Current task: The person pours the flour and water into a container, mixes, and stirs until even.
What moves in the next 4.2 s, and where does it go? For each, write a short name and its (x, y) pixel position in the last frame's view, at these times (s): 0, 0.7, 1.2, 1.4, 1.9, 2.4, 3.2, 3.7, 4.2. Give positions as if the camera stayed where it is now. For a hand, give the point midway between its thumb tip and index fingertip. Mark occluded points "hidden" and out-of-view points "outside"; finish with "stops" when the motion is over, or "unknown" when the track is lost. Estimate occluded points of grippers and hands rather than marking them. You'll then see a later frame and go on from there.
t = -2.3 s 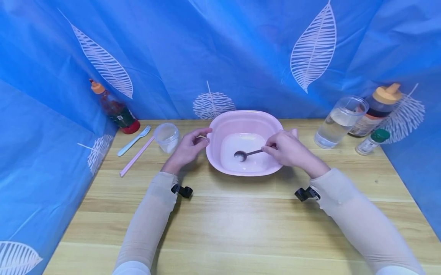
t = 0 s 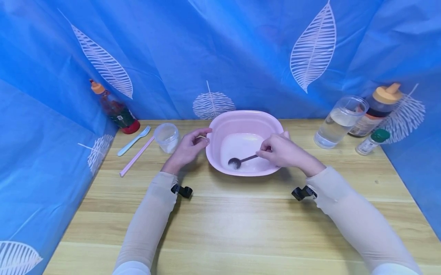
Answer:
dark metal spoon: (245, 160) (266, 144) (260, 153) (251, 157) (256, 143) (236, 157) (258, 143) (245, 149) (258, 144)
right hand: (261, 157) (281, 142) (274, 150) (266, 154) (268, 142) (250, 154) (270, 142) (258, 147) (271, 142)

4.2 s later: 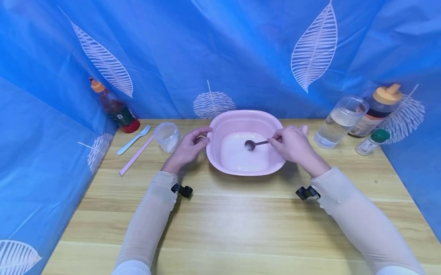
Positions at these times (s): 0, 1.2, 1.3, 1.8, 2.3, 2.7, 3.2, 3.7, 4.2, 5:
dark metal spoon: (259, 144) (256, 138) (257, 139) (246, 155) (266, 141) (248, 149) (267, 143) (253, 157) (257, 140) (242, 150)
right hand: (272, 142) (268, 136) (270, 136) (261, 150) (277, 139) (260, 148) (277, 143) (266, 153) (268, 140) (256, 147)

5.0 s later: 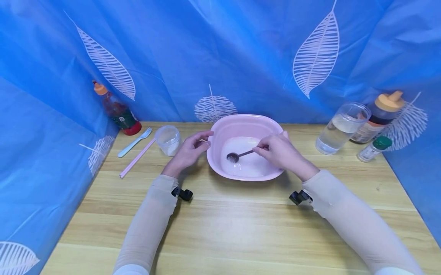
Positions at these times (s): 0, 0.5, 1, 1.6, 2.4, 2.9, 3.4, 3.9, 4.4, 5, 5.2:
dark metal spoon: (243, 154) (256, 139) (239, 153) (268, 146) (263, 159) (261, 160) (256, 150) (249, 161) (268, 147) (243, 157) (247, 148)
right hand: (256, 152) (265, 140) (253, 153) (281, 146) (277, 155) (273, 156) (270, 148) (263, 155) (281, 145) (257, 154) (261, 147)

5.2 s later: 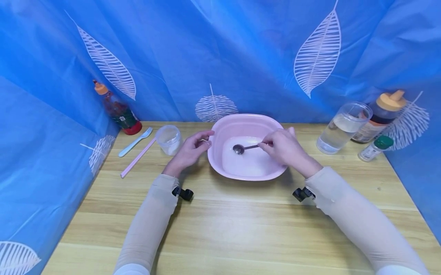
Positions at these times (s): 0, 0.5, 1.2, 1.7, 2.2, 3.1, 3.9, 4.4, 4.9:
dark metal spoon: (248, 147) (263, 154) (264, 143) (253, 161) (262, 144) (266, 149) (266, 151) (249, 158) (273, 152)
right hand: (262, 146) (276, 152) (276, 143) (268, 158) (274, 144) (279, 150) (280, 151) (266, 156) (286, 153)

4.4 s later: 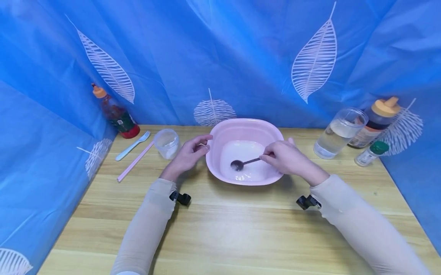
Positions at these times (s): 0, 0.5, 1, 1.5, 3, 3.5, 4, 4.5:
dark metal spoon: (247, 162) (271, 156) (247, 165) (267, 162) (257, 142) (263, 146) (264, 150) (260, 154)
right hand: (264, 159) (284, 157) (263, 163) (281, 160) (271, 143) (277, 149) (280, 152) (277, 155)

